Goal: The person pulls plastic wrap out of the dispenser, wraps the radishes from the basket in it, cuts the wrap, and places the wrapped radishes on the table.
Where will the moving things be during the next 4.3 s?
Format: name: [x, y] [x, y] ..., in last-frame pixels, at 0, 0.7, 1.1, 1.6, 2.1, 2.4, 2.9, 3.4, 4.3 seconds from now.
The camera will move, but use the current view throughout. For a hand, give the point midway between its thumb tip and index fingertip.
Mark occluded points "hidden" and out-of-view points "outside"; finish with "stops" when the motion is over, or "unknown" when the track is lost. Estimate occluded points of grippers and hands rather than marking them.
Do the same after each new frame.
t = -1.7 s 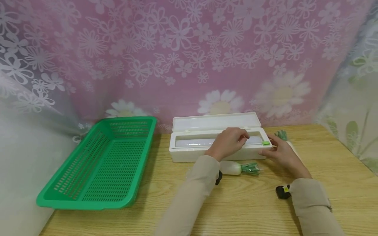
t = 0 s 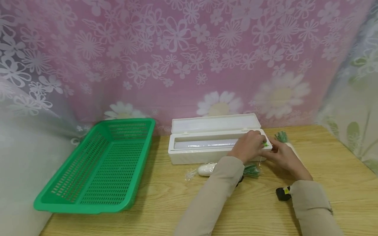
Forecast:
small green slide cutter: [266, 144] [245, 145] [222, 147] [196, 148] [183, 149] [180, 150] [179, 150] [177, 149] hidden
left hand: [269, 145] [248, 145] [227, 147] [201, 148] [187, 149] [185, 149] [183, 150] [180, 149] [184, 146]

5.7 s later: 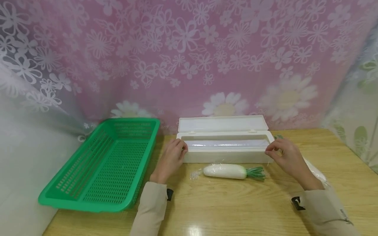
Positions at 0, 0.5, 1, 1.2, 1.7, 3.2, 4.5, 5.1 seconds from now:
left hand: [191, 151] [190, 151] [192, 152] [192, 153] [191, 162] [193, 168] [205, 166] [207, 169]
right hand: [269, 153] [269, 151] [271, 155] [273, 157] [275, 168] [274, 172] [260, 168] [265, 167]

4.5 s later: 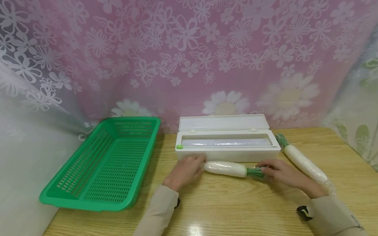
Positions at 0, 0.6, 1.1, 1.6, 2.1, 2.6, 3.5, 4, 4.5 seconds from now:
white radish with green leaves: [232, 169] [232, 169] [233, 171] [232, 170] [232, 169] [234, 171] [255, 168] [263, 161] [275, 149]
sheet of clear plastic wrap: [231, 169] [232, 169] [233, 171] [232, 170] [232, 169] [234, 171] [255, 168] [263, 161] [275, 149]
left hand: [206, 165] [207, 168] [207, 167] [206, 163] [204, 164] [213, 172] [238, 177] [249, 176] [266, 170]
right hand: [261, 167] [266, 166] [267, 166] [268, 170] [268, 169] [269, 168] [288, 153] [290, 144] [272, 161]

